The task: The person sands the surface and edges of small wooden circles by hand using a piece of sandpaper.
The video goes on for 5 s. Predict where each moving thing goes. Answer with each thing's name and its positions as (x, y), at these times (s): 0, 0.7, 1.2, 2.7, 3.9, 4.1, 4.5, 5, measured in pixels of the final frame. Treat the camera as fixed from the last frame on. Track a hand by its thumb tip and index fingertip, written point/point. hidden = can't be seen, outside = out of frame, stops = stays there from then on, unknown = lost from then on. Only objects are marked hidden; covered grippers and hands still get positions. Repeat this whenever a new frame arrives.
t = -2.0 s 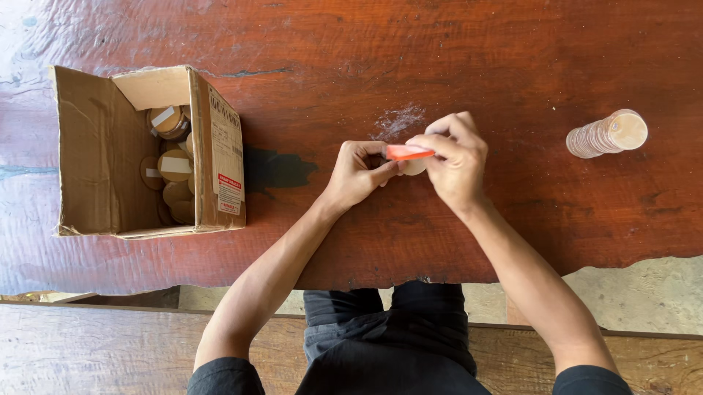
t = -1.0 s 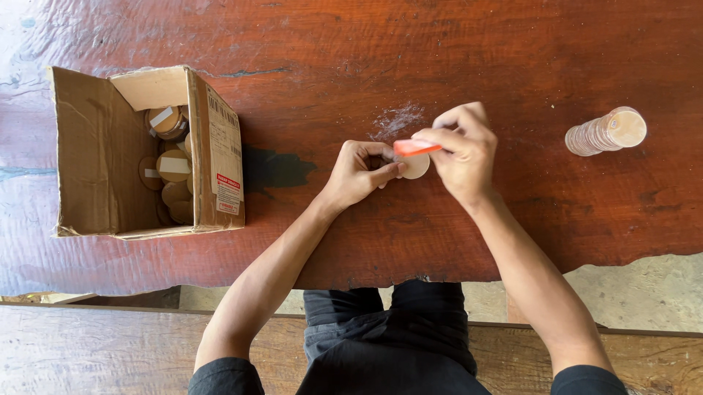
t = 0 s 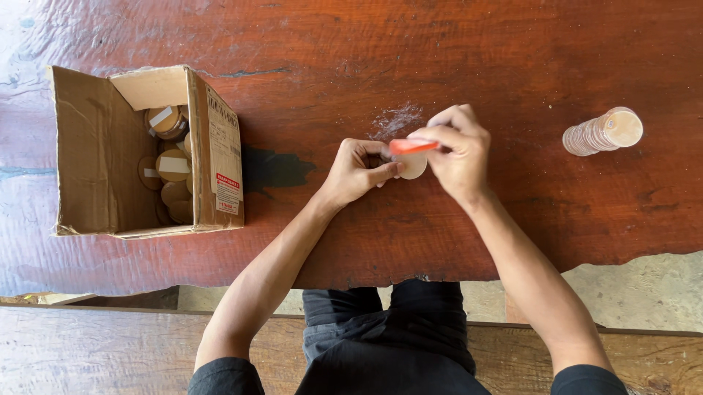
folded orange sandpaper: (412, 146) (415, 142) (418, 140) (433, 127) stops
small wooden circle: (411, 163) (410, 164) (409, 164) (632, 129) stops
left hand: (400, 167)/(400, 167) (399, 168)/(400, 166) (399, 167)/(400, 167) (599, 139)/(606, 133) (146, 209)/(154, 211) (165, 205)/(170, 196) (150, 206)/(183, 203) (159, 193)/(172, 185)
right hand: (410, 133)/(412, 138) (406, 144)/(415, 137) (408, 142)/(420, 134) (431, 124)/(435, 127) stops

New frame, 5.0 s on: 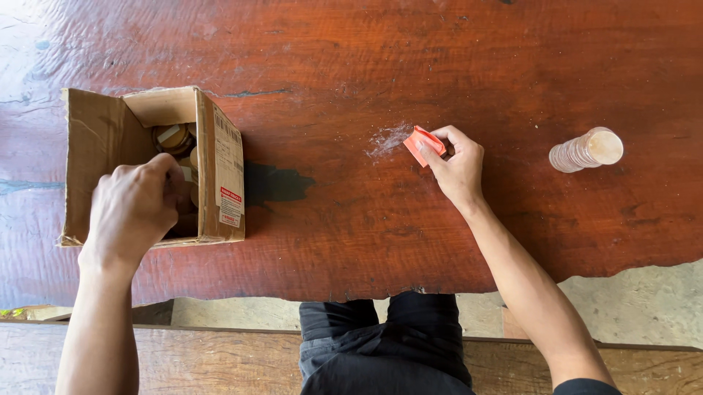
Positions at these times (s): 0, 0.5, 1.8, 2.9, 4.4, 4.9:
folded orange sandpaper: (423, 145) (427, 140) (419, 158) (411, 163) (413, 160) (405, 168)
small wooden circle: (187, 173) (179, 154) (395, 145) stops
left hand: (162, 202)/(175, 195) (169, 152)/(154, 155) (389, 150)/(385, 152) stops
right hand: (421, 140)/(426, 146) (423, 138)/(431, 144) (409, 150)/(413, 159) (407, 151)/(413, 169) (405, 152)/(417, 167) (395, 162)/(411, 174)

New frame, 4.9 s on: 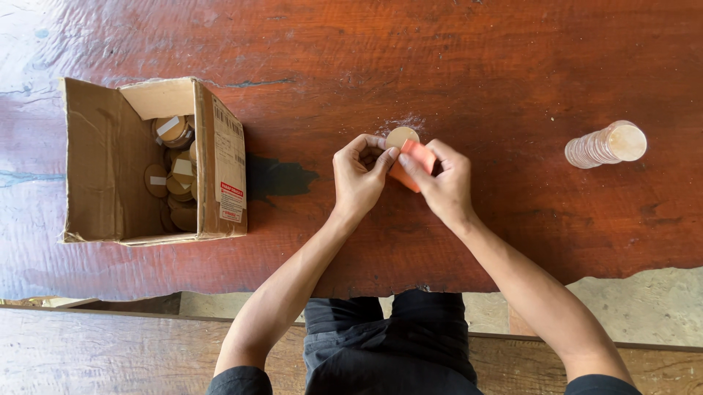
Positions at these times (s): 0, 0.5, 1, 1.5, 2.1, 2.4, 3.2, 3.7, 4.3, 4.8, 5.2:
folded orange sandpaper: (412, 165) (411, 165) (417, 158) (426, 152) (435, 147) (427, 151) (417, 160) (425, 152) (431, 150) stops
right hand: (402, 158)/(418, 171) (402, 156)/(417, 172) (410, 149)/(424, 165) (416, 143)/(431, 158) (430, 136)/(440, 153) (421, 143)/(434, 158) (407, 151)/(422, 154) (416, 146)/(433, 150) (421, 140)/(439, 149) stops

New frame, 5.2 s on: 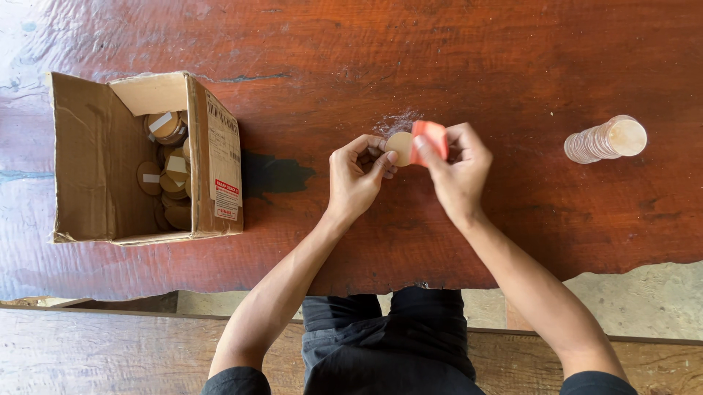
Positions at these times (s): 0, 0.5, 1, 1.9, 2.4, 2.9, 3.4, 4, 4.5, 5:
folded orange sandpaper: (428, 144) (414, 151) (412, 152) (417, 147) (425, 138) (430, 135) (419, 140) (411, 144) (420, 139) (427, 137)
right hand: (419, 136)/(436, 147) (403, 146)/(421, 154) (403, 149)/(418, 153) (408, 143)/(424, 145) (417, 138)/(432, 138) (423, 134)/(438, 138) (414, 138)/(429, 138) (404, 144)/(416, 139) (414, 137)/(425, 132) (423, 132)/(430, 127)

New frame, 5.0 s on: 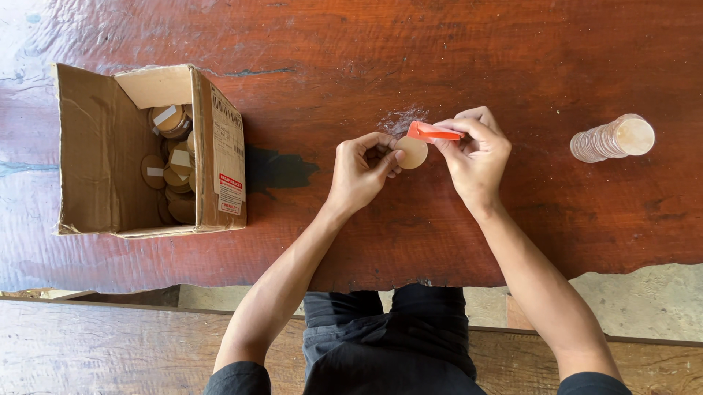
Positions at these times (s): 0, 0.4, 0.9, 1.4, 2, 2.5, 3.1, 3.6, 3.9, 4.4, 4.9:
folded orange sandpaper: (433, 133) (429, 138) (432, 137) (423, 143) (412, 152) (420, 144) (417, 144) (413, 148) (425, 139) (440, 124) (423, 126)
small wooden circle: (411, 151) (411, 154) (411, 155) (409, 159) (412, 166) (411, 163) (411, 164) (411, 166) (409, 161) (390, 135) (549, 128)
left hand: (402, 152)/(401, 152) (404, 154)/(403, 154) (402, 155)/(401, 154) (402, 158)/(400, 158) (400, 164)/(400, 164) (400, 163)/(400, 162) (404, 164)/(402, 162) (406, 164)/(404, 162) (401, 161)/(400, 160) (381, 137)/(379, 135) (522, 136)/(536, 119)
right hand: (429, 128)/(436, 123) (423, 133)/(428, 129) (425, 132)/(430, 130) (418, 137)/(423, 134) (412, 143)/(412, 143) (416, 138)/(419, 136) (413, 144)/(418, 133) (410, 152)/(417, 142) (423, 145)/(432, 134) (435, 126)/(442, 130) (432, 126)/(439, 134)

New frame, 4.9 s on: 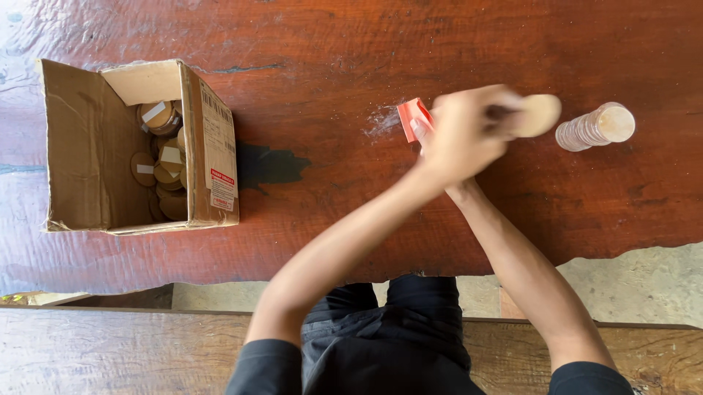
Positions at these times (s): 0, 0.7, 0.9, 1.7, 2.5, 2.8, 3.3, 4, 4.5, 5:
small wooden circle: (535, 115) (616, 122) stops
small wooden circle: (167, 171) (167, 171) (167, 171) hidden hidden hidden hidden (172, 174) (162, 154) (151, 122)
left hand: (510, 124)/(523, 106) (614, 97)/(595, 100) (531, 89)/(519, 96) (178, 184)/(183, 169) (185, 176)/(178, 174) (182, 172)/(180, 171) (174, 195)/(205, 189) (149, 170)/(158, 168) (157, 156)/(154, 149) (150, 122)/(122, 126)
right hand: (423, 118)/(429, 125) (416, 123)/(427, 135) (416, 126)/(425, 139) (411, 127)/(421, 139) (411, 128)/(420, 139) (410, 129)/(419, 139) (410, 128)/(420, 139) (410, 128)/(419, 139) (410, 127)/(420, 139) (415, 123)/(424, 133)

